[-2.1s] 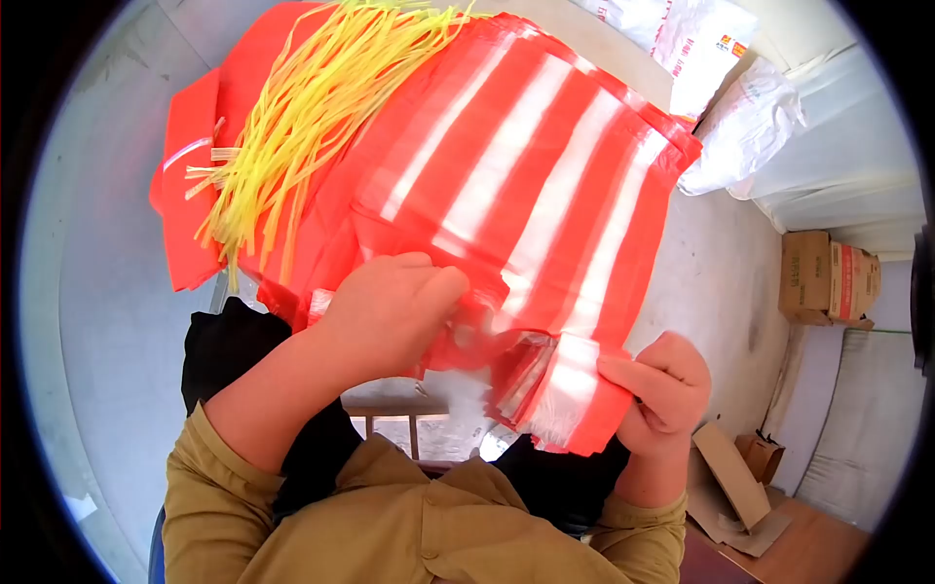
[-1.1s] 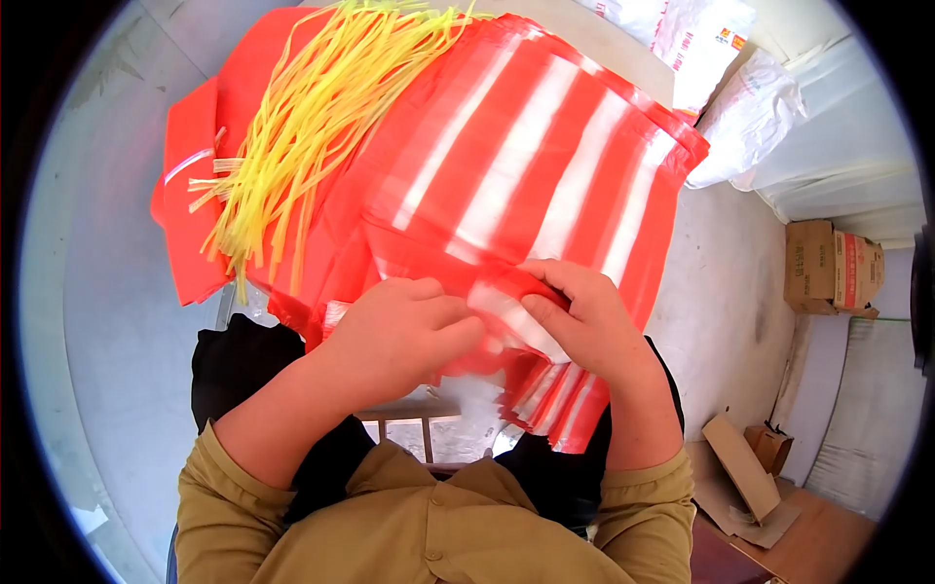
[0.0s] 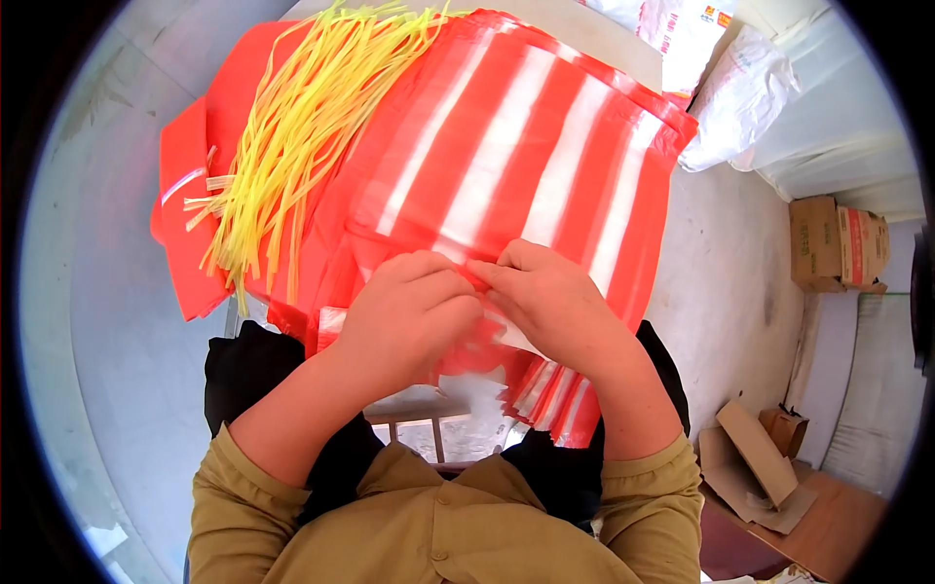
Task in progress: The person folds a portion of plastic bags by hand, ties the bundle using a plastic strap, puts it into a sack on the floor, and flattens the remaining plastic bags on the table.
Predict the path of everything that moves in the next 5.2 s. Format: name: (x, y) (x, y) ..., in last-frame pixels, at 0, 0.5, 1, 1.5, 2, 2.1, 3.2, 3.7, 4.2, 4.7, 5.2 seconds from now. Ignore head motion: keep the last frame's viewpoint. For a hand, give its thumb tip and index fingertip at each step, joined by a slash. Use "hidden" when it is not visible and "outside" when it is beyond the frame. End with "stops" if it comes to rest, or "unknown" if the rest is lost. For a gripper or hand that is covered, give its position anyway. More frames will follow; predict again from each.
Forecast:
bundle of red and white striped plastic bags: (514, 182) (511, 179) (514, 175) (506, 175) (506, 175) (508, 173) (527, 192) (539, 239) (696, 422) (554, 266) (481, 218)
left hand: (459, 321)/(468, 310) (480, 298)/(477, 284) (449, 305)/(471, 275) (390, 311)/(418, 269) (444, 304)/(461, 273) (439, 298)/(456, 266) (432, 285)/(448, 258) (421, 314)/(418, 298) (524, 437)/(560, 444) (494, 396)/(493, 383) (443, 359)/(455, 345)
right hand: (496, 296)/(476, 267) (514, 313)/(512, 301) (506, 343)/(492, 304) (516, 323)/(497, 291) (511, 317)/(498, 284) (516, 313)/(503, 280) (611, 294)/(606, 257) (641, 241)/(644, 218) (814, 398)/(831, 375) (666, 118)/(661, 120) (569, 109)/(582, 79)

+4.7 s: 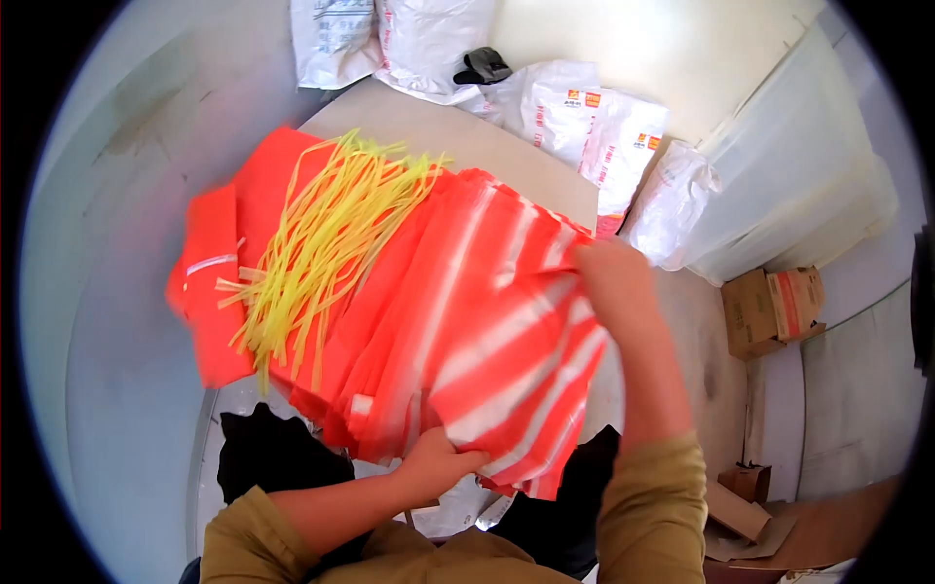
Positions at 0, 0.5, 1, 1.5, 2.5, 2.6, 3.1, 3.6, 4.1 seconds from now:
bundle of red and white striped plastic bags: (523, 365) (471, 336) (473, 335) (488, 313) (507, 315) (510, 316) (511, 317) (508, 317) (502, 330)
left hand: (486, 454)/(481, 450) (447, 432)/(452, 425) (450, 431)/(458, 427) (483, 413)/(490, 417) (480, 391)/(502, 392) (481, 389)/(505, 390) (490, 381)/(514, 393) (468, 367)/(483, 376) (467, 366)/(482, 367)
right hand: (592, 266)/(589, 266) (529, 258)/(538, 234) (539, 273)/(543, 261) (531, 255)/(535, 234) (579, 421)/(583, 400) (576, 417)/(581, 397) (579, 409)/(589, 383) (590, 401)/(596, 378) (589, 452)/(591, 419)

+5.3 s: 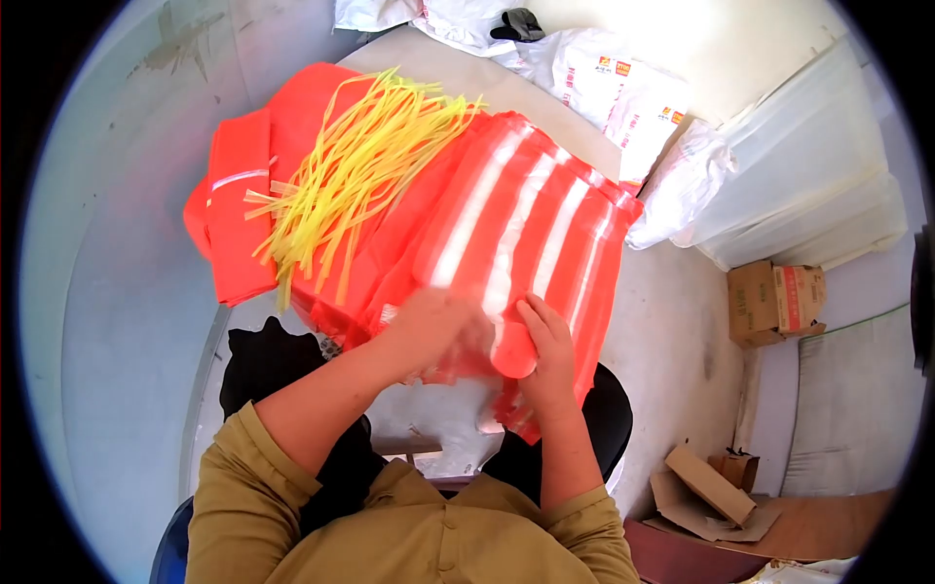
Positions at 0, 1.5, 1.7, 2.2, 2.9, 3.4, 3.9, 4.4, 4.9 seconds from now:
bundle of red and white striped plastic bags: (526, 241) (508, 267) (507, 267) (525, 263) (526, 253) (523, 250) (524, 247) (532, 258) (533, 260)
left hand: (473, 288)/(473, 327) (404, 346)/(407, 267) (396, 352)/(405, 280) (468, 317)/(475, 266) (459, 354)/(483, 341) (469, 354)/(475, 346) (470, 354)/(477, 344) (486, 333)/(471, 328) (488, 332)/(473, 326)
right hand: (516, 340)/(520, 303) (504, 371)/(488, 339) (496, 370)/(485, 351) (485, 377)/(479, 360) (490, 371)/(491, 357) (511, 341)/(523, 322) (505, 327)/(512, 302) (595, 371)/(604, 350) (567, 387)/(586, 353)

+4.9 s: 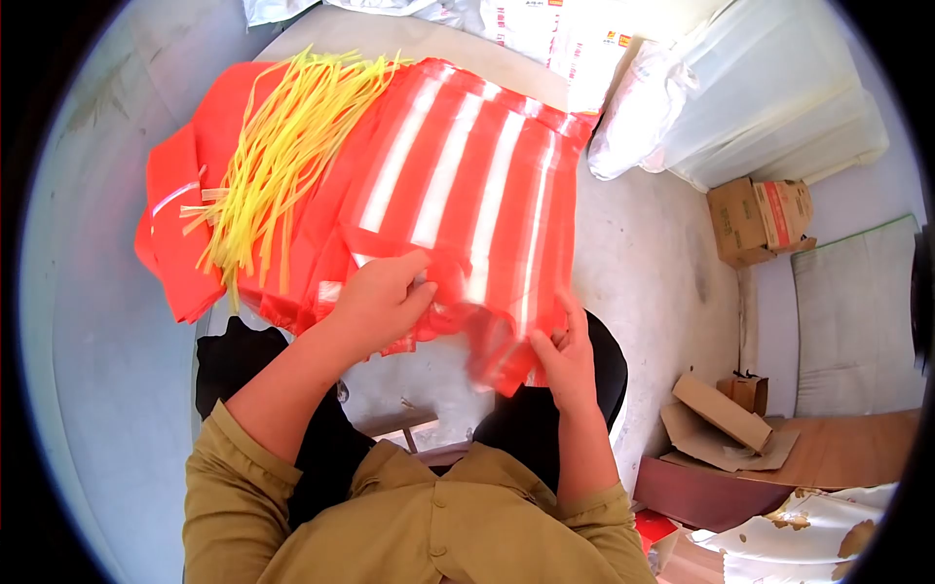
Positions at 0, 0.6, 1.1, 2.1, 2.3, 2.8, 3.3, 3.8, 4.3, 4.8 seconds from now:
bundle of red and white striped plastic bags: (467, 201) (458, 192) (458, 175) (464, 178) (465, 178) (467, 178) (462, 174) (465, 168) (467, 170) (464, 184)
left hand: (429, 289)/(412, 286) (425, 309)/(430, 299) (426, 314)/(428, 306) (429, 313)/(443, 296) (430, 309)/(444, 293) (443, 280)/(449, 266) (441, 264)/(441, 256) (425, 274)/(437, 248) (400, 256)/(417, 234) (390, 237)/(383, 227)
right hand: (536, 333)/(552, 292) (517, 316)/(507, 300) (505, 288)/(477, 268) (471, 266)/(464, 249) (471, 267)/(465, 247) (470, 266)/(463, 254) (460, 297)/(462, 280) (476, 283)/(465, 259) (493, 275)/(480, 250) (512, 231)/(508, 231)

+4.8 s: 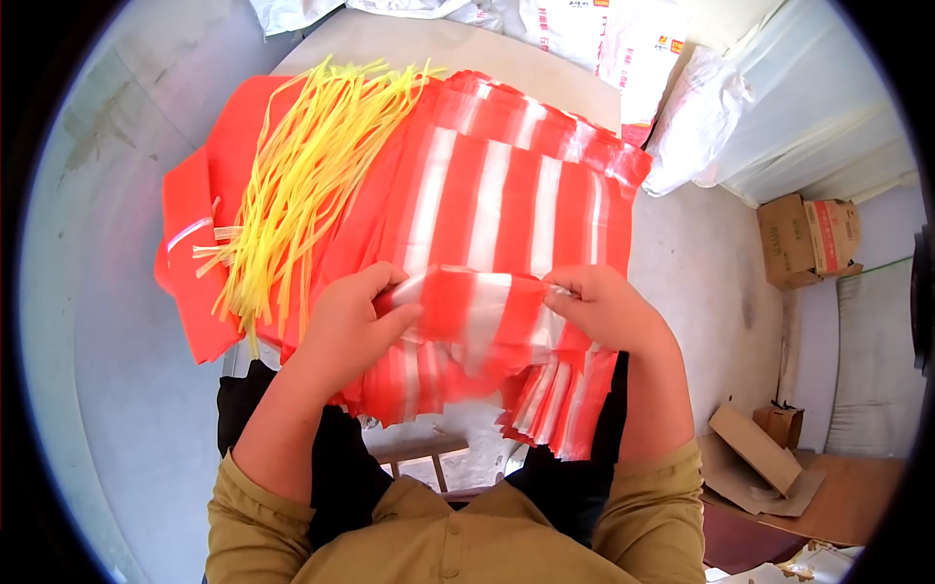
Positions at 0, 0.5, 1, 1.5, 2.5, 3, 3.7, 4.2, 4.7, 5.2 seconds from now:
bundle of red and white striped plastic bags: (500, 241) (493, 242) (493, 240) (506, 235) (509, 238) (504, 240) (511, 240) (518, 232) (522, 248) (520, 247)
left hand: (412, 306)/(405, 292) (398, 282)/(391, 283) (393, 271)/(384, 269) (412, 312)/(442, 263) (393, 226)/(393, 216) (391, 235)/(376, 206) (426, 283)/(451, 224) (394, 254)/(407, 226) (484, 278)/(509, 236) (489, 267)/(510, 233)
right hand: (554, 297)/(551, 294) (545, 280)/(553, 280) (550, 325)/(532, 290) (577, 317)/(552, 278) (610, 247)/(611, 237) (605, 245)/(617, 233) (565, 300)/(561, 241) (622, 288)/(607, 254) (549, 282)/(541, 234) (535, 267)/(528, 229)

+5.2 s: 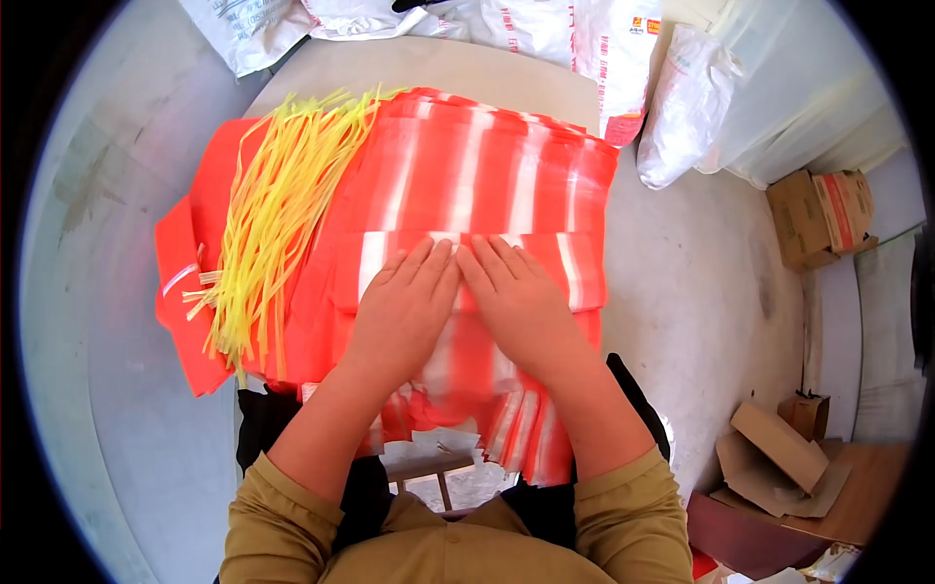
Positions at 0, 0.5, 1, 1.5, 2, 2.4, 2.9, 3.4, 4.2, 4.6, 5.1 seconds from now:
bundle of red and white striped plastic bags: (467, 272) (476, 263) (517, 293) (533, 305) stops
left hand: (437, 295)/(455, 257) (403, 281)/(415, 251) (495, 357)/(476, 302) (506, 384)/(484, 295) (512, 401)/(523, 323) (503, 401)/(531, 334) (503, 403)/(537, 348) (499, 405)/(538, 358) (495, 408)/(534, 374) stops
right hand: (487, 291)/(472, 252) (591, 288)/(579, 239) (591, 227)/(588, 205) (569, 258)/(564, 242) (541, 270)/(551, 270) (545, 282)/(558, 234) (536, 282)/(531, 243) (534, 278)/(527, 240) (540, 270)/(531, 233) (541, 269)/(534, 232) (541, 268)/(542, 229)

